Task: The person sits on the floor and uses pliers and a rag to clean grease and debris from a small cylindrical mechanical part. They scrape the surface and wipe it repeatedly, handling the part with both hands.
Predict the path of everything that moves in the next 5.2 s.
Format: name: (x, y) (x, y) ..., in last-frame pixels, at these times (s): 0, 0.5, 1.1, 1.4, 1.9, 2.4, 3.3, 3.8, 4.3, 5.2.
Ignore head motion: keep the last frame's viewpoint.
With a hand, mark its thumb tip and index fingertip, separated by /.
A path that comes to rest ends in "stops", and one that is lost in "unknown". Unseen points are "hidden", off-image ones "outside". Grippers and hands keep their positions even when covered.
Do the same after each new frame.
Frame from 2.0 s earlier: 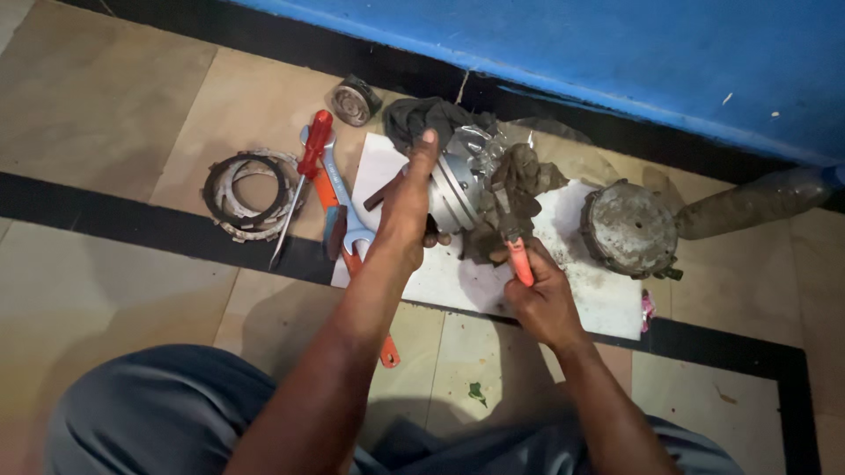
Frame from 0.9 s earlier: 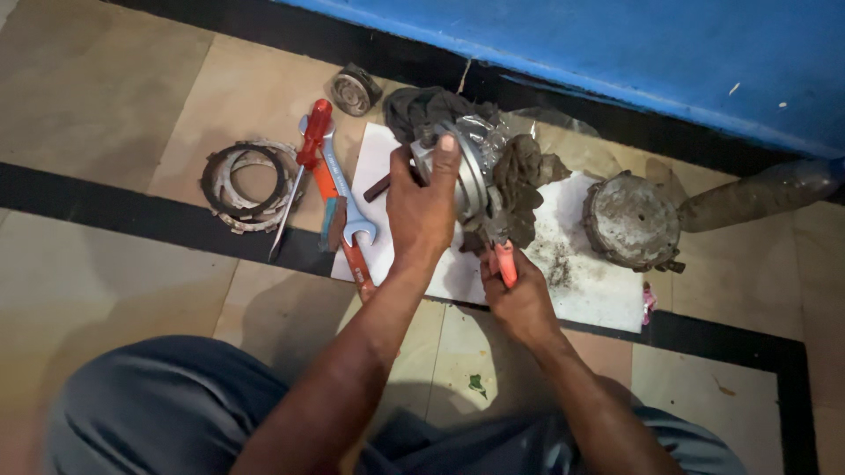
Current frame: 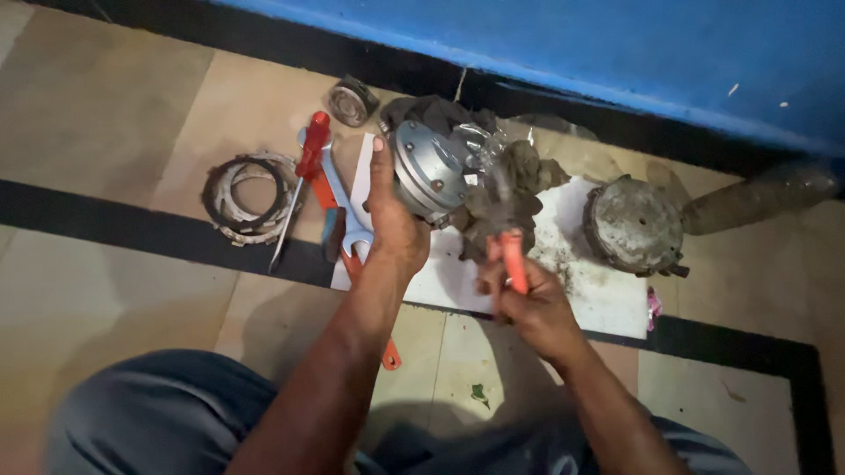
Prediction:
silver domed metal housing with bolts: (428, 172) (448, 168) (463, 180) (450, 173) (454, 177) (457, 180) (446, 174) (442, 176) (449, 180) (441, 176)
orange-handled pliers: (508, 240) (510, 246) (514, 248) (509, 246) (510, 248) (513, 250) (526, 237) (518, 242) (517, 250) (504, 242)
left hand: (374, 151)/(409, 140) (395, 132)/(447, 138) (415, 138)/(468, 159) (400, 137)/(451, 154) (409, 136)/(460, 155) (415, 136)/(465, 159) (400, 151)/(429, 152) (394, 138)/(445, 151) (402, 134)/(452, 151) (385, 159)/(421, 148)
right hand: (502, 295)/(485, 274) (520, 271)/(506, 239) (520, 263)/(513, 233) (523, 273)/(506, 241) (522, 267)/(509, 237) (526, 270)/(508, 248) (536, 267)/(518, 237) (537, 271)/(515, 246) (519, 262)/(516, 254) (514, 290)/(504, 246)

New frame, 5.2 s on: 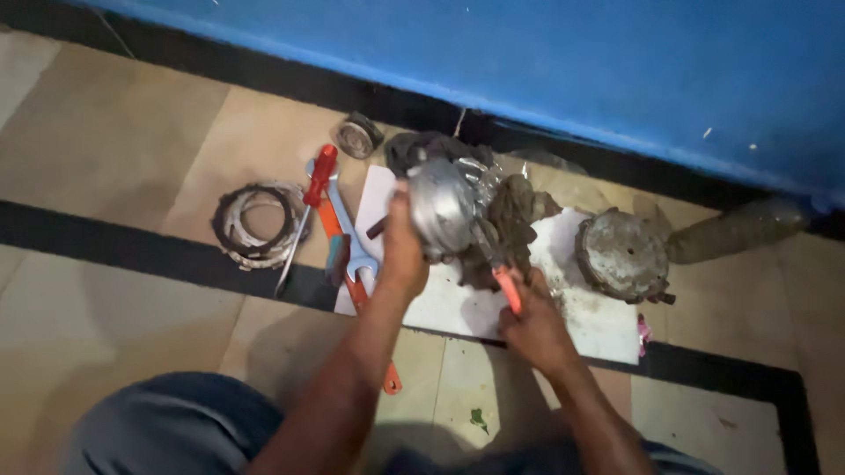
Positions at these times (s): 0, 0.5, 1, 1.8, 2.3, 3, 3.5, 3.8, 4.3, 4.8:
silver domed metal housing with bolts: (442, 207) (455, 224) (454, 224) (470, 240) (454, 238) (450, 219) (447, 214) (449, 213) (448, 217) (443, 210)
orange-handled pliers: (500, 269) (529, 260) (522, 267) (518, 268) (498, 269) (490, 274) stops
left hand: (390, 191)/(424, 181) (412, 176)/(466, 195) (419, 178)/(466, 207) (455, 212)/(451, 194) (393, 202)/(432, 202) (425, 201)/(424, 186) (436, 201)/(426, 183) (437, 205)/(427, 187) (449, 204)/(432, 183) (453, 202)/(427, 179)
right hand: (510, 316)/(500, 273) (539, 298)/(531, 260) (533, 299)/(522, 275) (521, 304)/(509, 297) (495, 300)/(485, 269) (505, 307)/(490, 279) (498, 312)/(487, 276) (500, 315)/(486, 273) (511, 316)/(491, 276) (508, 316)/(500, 306)

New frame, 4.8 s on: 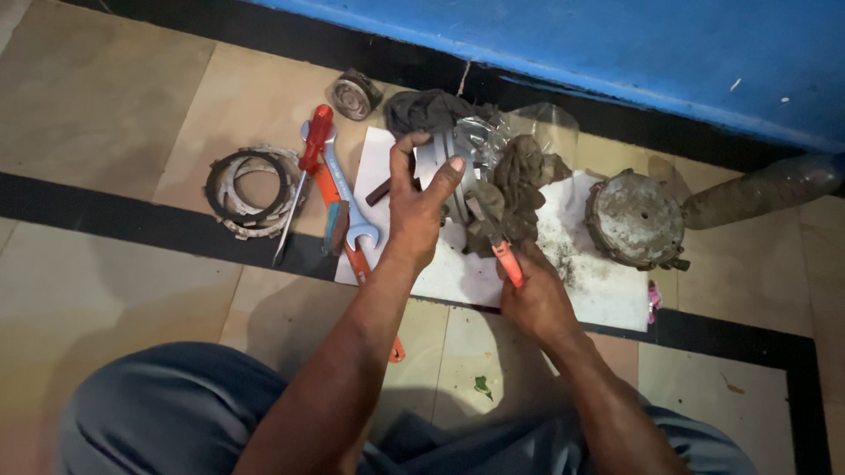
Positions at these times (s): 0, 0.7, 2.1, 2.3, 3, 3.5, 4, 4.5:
silver domed metal housing with bolts: (445, 172) (442, 170) (452, 169) (448, 163) (438, 167) (554, 220) (498, 191) (365, 54)
orange-handled pliers: (499, 244) (509, 236) (513, 246) (514, 242) (540, 229) (543, 229) stops
left hand: (456, 163)/(428, 138) (400, 146)/(419, 134) (418, 142)/(428, 129) (429, 150)/(420, 127) (376, 154)/(439, 146) (524, 209)/(514, 200) (519, 232)/(474, 165) (358, 62)/(349, 61)
right hand: (514, 283)/(505, 273) (526, 275)/(504, 238) (518, 270)/(507, 259) (516, 265)/(510, 256) (529, 258)/(550, 237) (597, 226)/(543, 217) (545, 242)/(512, 204) (514, 247)/(518, 233)

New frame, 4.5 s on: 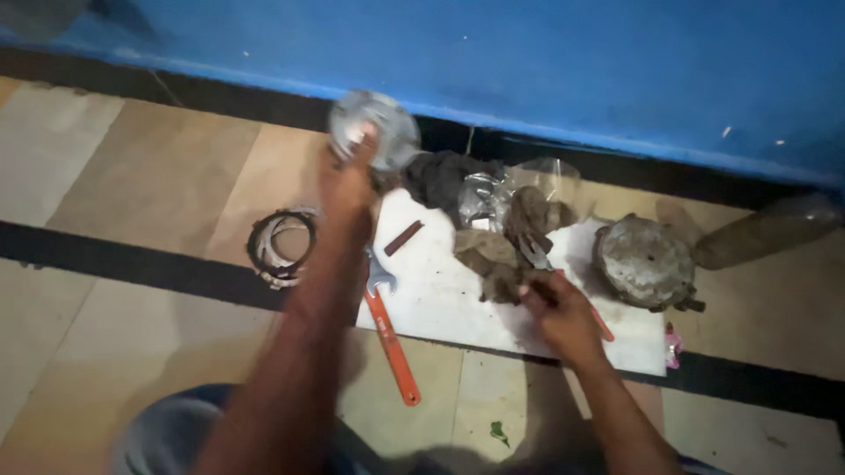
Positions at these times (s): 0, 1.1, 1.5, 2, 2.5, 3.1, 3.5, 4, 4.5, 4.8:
silver domed metal housing with bolts: (374, 132) (280, 154) stops
small cylindrical metal part: hidden (369, 162) (382, 138) (383, 183) (481, 224) (456, 200) (394, 181) (453, 205) (481, 261) (479, 252)
orange hacksaw blade: (379, 314) (379, 314) (379, 314) (379, 314) (379, 314) (372, 298) (463, 277) (715, 230) (566, 302) (569, 300)
short dark metal bar: (403, 237) (403, 237) (403, 237) (427, 251) (528, 269) (482, 294) stops
left hand: (368, 138)/(363, 137) (382, 176)/(339, 134) (399, 159)/(368, 131) (410, 199)/(384, 166) (485, 256)/(488, 188) (453, 231)/(444, 149) (362, 171)/(392, 133) (420, 187)/(453, 176) (455, 232)/(488, 232) (454, 224)/(484, 221)
right hand: (520, 291)/(524, 278) (514, 298)/(518, 288) (507, 302)/(514, 281) (440, 266)/(434, 254) (530, 273)/(531, 268) (404, 369)/(421, 357) (539, 288)/(534, 283) (651, 245)/(653, 235) (510, 260)/(512, 239) (511, 262)/(512, 237)

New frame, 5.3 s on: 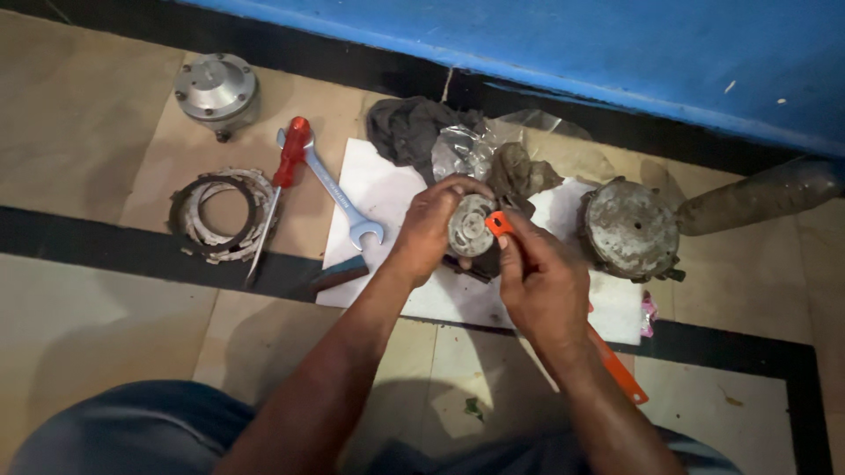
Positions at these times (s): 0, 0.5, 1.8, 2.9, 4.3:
small cylindrical metal part: (470, 226) (461, 228) stops
orange hacksaw blade: (570, 310) (509, 244) (572, 290) stops
left hand: (455, 187)/(488, 198) (444, 192)/(472, 202) (466, 273)/(463, 208) (458, 267)/(464, 213) (470, 265)/(466, 209)
right hand: (501, 238)/(505, 209) (492, 243)/(501, 212) (484, 237)/(489, 219) stops

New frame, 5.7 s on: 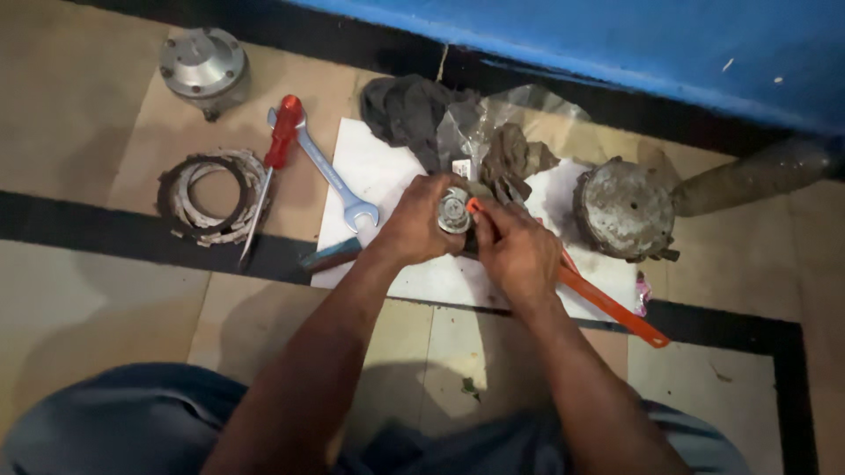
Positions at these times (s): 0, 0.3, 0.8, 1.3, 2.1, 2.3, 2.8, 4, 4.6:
orange hacksaw blade: (568, 274) (567, 277) (565, 281) (562, 286) (565, 307) (547, 293) (561, 284) (560, 297) (558, 303)

